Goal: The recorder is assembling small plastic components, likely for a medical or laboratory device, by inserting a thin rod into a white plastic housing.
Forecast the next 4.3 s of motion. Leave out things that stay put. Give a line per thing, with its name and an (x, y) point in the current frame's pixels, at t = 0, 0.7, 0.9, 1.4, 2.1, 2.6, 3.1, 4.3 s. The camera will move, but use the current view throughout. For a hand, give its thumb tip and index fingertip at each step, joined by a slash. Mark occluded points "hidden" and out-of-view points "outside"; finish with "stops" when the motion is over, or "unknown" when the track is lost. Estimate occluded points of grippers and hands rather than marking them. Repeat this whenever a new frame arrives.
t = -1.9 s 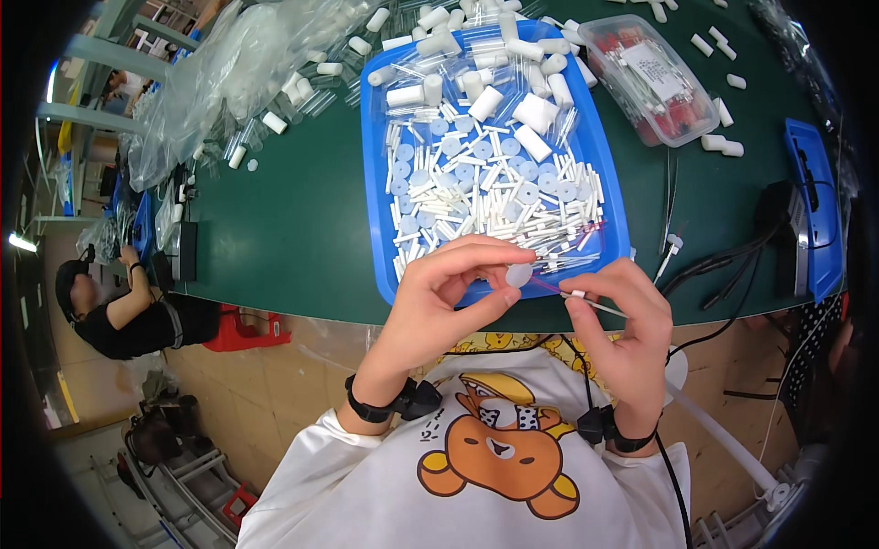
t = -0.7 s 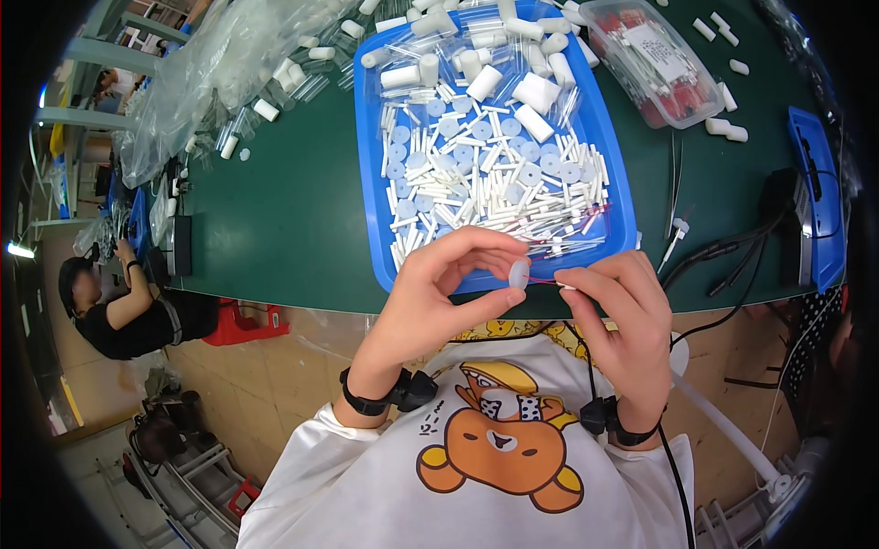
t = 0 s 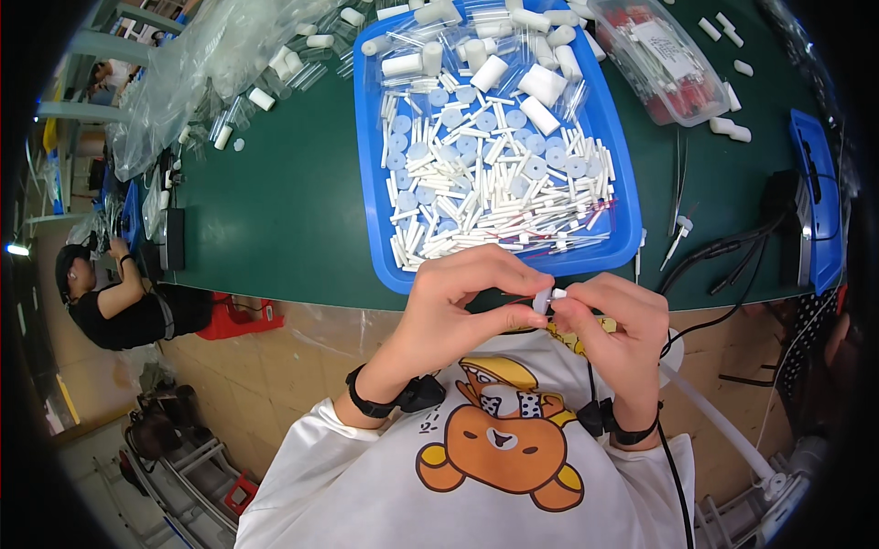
translucent disc cap assembly: (543, 301) (465, 270) (457, 270) (454, 262) (410, 241) (408, 241) (418, 240) (439, 250)
thin wired rod with white collar: (559, 294) (481, 274) (473, 272) (469, 264) (425, 242) (423, 247) (433, 247) (454, 256)
small white tube: hidden hidden hidden (580, 215) (506, 215) (500, 232) (508, 231) (500, 246)
left hand: (533, 319)/(540, 290) (475, 296)/(468, 255) (465, 293)/(458, 251) (459, 285)/(455, 243) (413, 257)/(411, 222) (408, 252)/(414, 228) (411, 241)/(426, 228) (440, 257)/(443, 237)
right hand: (559, 304)/(561, 295) (583, 237)/(583, 222) (579, 233)/(579, 222) (589, 227)/(592, 212) (525, 224)/(516, 212) (526, 239)/(519, 224) (533, 243)/(527, 224) (527, 256)/(519, 239)

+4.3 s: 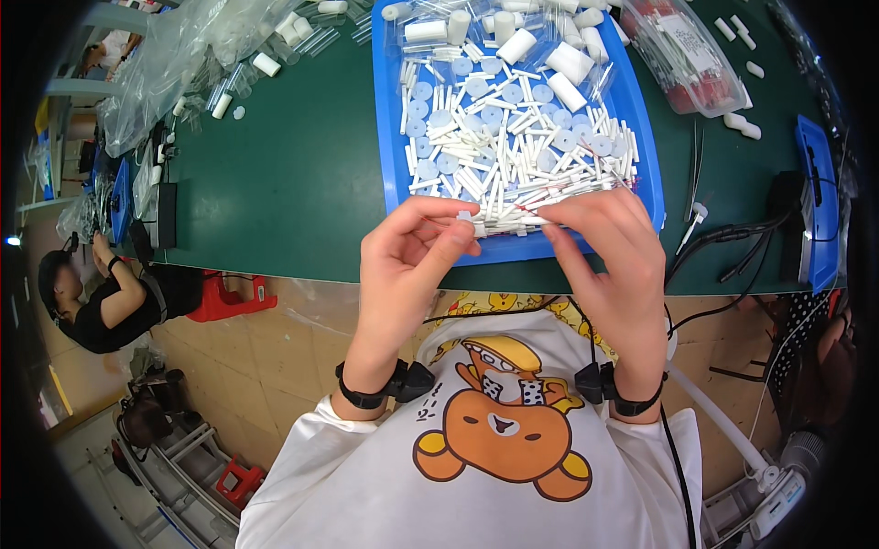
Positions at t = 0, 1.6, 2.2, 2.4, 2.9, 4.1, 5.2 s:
translucent disc cap assembly: (466, 221) (687, 213) (682, 213) (689, 217) (746, 210) (262, 186) (262, 186)
white stem with disc cap: (698, 213) (698, 213) (698, 213) (700, 214) (731, 206) (349, 165) (349, 165)
white stem with disc cap: hidden (670, 226) (670, 226) (683, 222) (752, 219) hidden hidden
left hand: (467, 228)/(469, 208) (481, 252)/(498, 242) (487, 260)/(498, 251) (489, 265)/(500, 258) (532, 295)/(546, 273) (299, 171)/(261, 125) unknown
right hand: (558, 231)/(554, 213) (684, 223)/(693, 220) (661, 234)/(675, 221) (666, 233)/(677, 223) (708, 219)/(721, 215) unknown

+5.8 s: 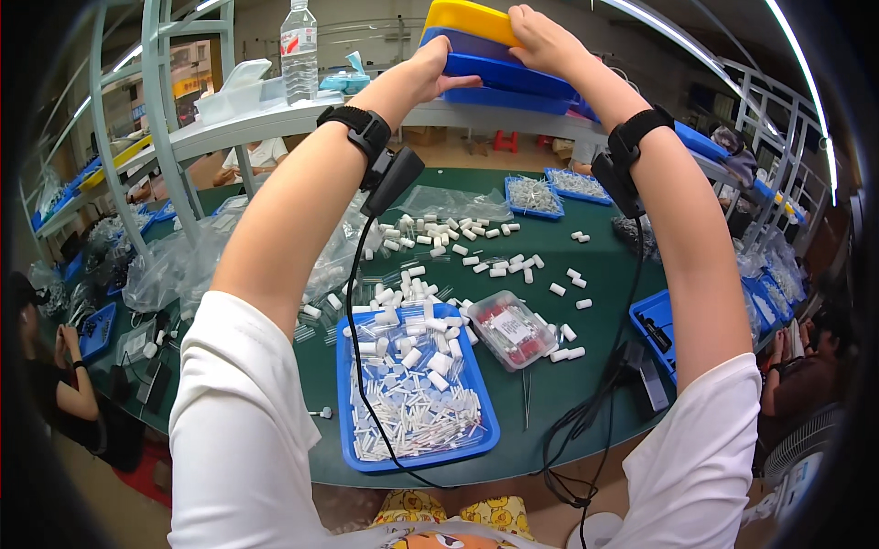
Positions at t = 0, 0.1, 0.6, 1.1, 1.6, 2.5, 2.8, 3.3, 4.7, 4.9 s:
white stem with disc cap: hidden hidden hidden (242, 391) (242, 391) (242, 391) (242, 391) (242, 391) (256, 371) (245, 380)
shallow blue plastic tray: (510, 74) (506, 75) (472, 70) (437, 62) (371, 54) (162, 279) (206, 399) (226, 497) (221, 496) (251, 474)
nested yellow and blue trays: (501, 33) (498, 29) (496, 24) (521, 36) (510, 41) (484, 66) (517, 92) stops
left hand: (454, 50)/(463, 51) (448, 46)/(456, 49) (401, 47)/(405, 58) (352, 39)/(354, 53) (246, 35)/(275, 65) (52, 363)/(66, 349) (135, 497)/(143, 477) outside/(170, 536) outside/(174, 533) (188, 523)/(194, 505)
right hand: (513, 44)/(512, 20) (514, 34)/(512, 11) (521, 19)/(511, 6) (542, 20)/(535, 6) (513, 52)/(510, 32) (512, 81)/(501, 46) (418, 226)/(421, 221) (332, 407)/(323, 401) (265, 371)/(264, 366) (255, 385)/(257, 377)

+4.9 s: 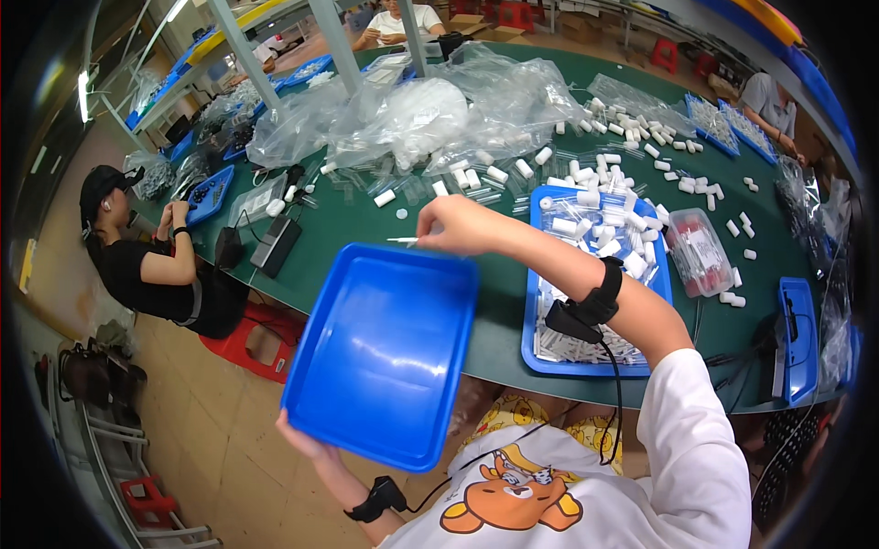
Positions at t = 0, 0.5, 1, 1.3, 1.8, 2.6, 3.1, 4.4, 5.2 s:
white stem with disc cap: (411, 242) (438, 230) stops
shallow blue plastic tray: (383, 354) (438, 289) stops
thin wired rod with white collar: hidden hidden hidden hidden hidden hidden hidden (681, 338) (657, 358)
left hand: (282, 408)/(296, 386) (394, 395)/(400, 380) (428, 437)/(435, 432) (449, 394)/(465, 381) (462, 368)/(478, 359) (510, 401)/(522, 405) (521, 388)/(535, 392) (629, 319)/(627, 311) (635, 345)/(630, 326)
right hand: (425, 248)/(426, 239) (488, 479)/(478, 468) (541, 445)/(542, 443) (536, 441)/(534, 440) (532, 426)/(530, 425) (509, 432)/(511, 428) (582, 410)/(581, 396) (684, 351)/(684, 342) (661, 372)/(667, 360)

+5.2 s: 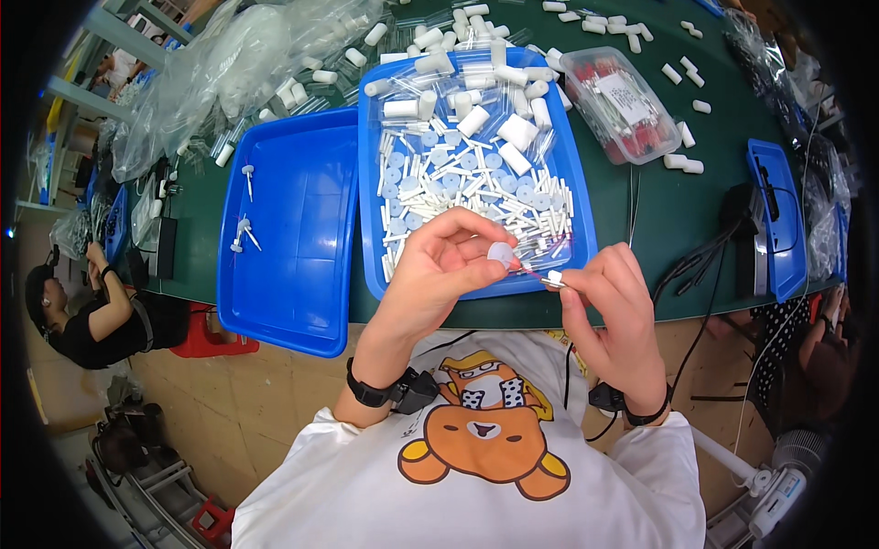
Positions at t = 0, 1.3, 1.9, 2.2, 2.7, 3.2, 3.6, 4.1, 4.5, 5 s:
translucent disc cap assembly: (500, 254) (503, 275) (503, 277) (503, 277) (519, 311) (500, 358) (477, 316) (445, 296) (434, 283) (436, 273)
thin wired rod with white collar: (554, 277) (557, 278) (552, 282) (550, 287) (532, 312) (511, 362) (488, 321) (458, 297) (446, 287) (449, 275)
small white tube: hidden hidden hidden hidden hidden hidden hidden hidden (549, 216) (547, 279)
left hand: (499, 270)/(497, 236) (504, 297)/(508, 258) (504, 301)/(507, 257) (505, 302)/(508, 258) (515, 334)/(519, 297) (489, 378)/(502, 347) (474, 333)/(478, 302) (452, 313)/(443, 279) (435, 291)/(436, 272) (433, 276)/(441, 264)
right hand: (566, 296)/(569, 281) (564, 295)/(566, 268) (562, 295)/(563, 268) (551, 300)/(563, 274) (531, 325)/(541, 309) (520, 347)/(521, 384) (509, 298)/(501, 325) (549, 222)/(553, 213) (543, 225)/(549, 216) (518, 290)/(533, 274)

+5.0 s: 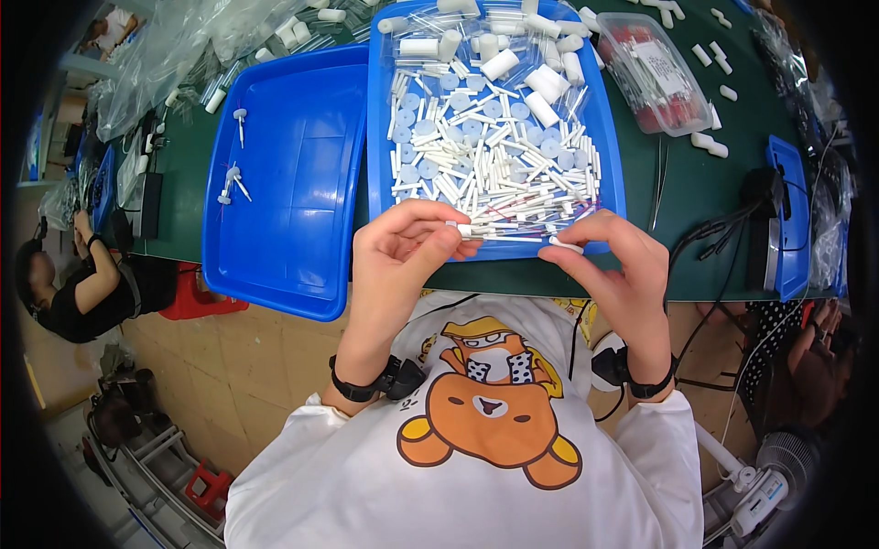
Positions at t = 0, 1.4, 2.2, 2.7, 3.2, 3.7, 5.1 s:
translucent disc cap assembly: (452, 229) (492, 256) (325, 215) (340, 121) stops
thin wired rod with white collar: (467, 232) (506, 259) (340, 210) (341, 130) stops
small white tube: (564, 244) (520, 261) (360, 202) (320, 176) stops
left hand: (452, 232)/(461, 219) (499, 280)/(504, 236) (344, 218)/(334, 204) outside (396, 410)/(512, 302) (404, 435)/(538, 308) (152, 528)/(145, 528)
right hand: (547, 255)/(567, 238) (531, 270)/(531, 252) (532, 261)/(528, 233) (551, 269)/(546, 254) (551, 309)/(552, 289) (543, 307)/(546, 284) (589, 231)/(570, 205)

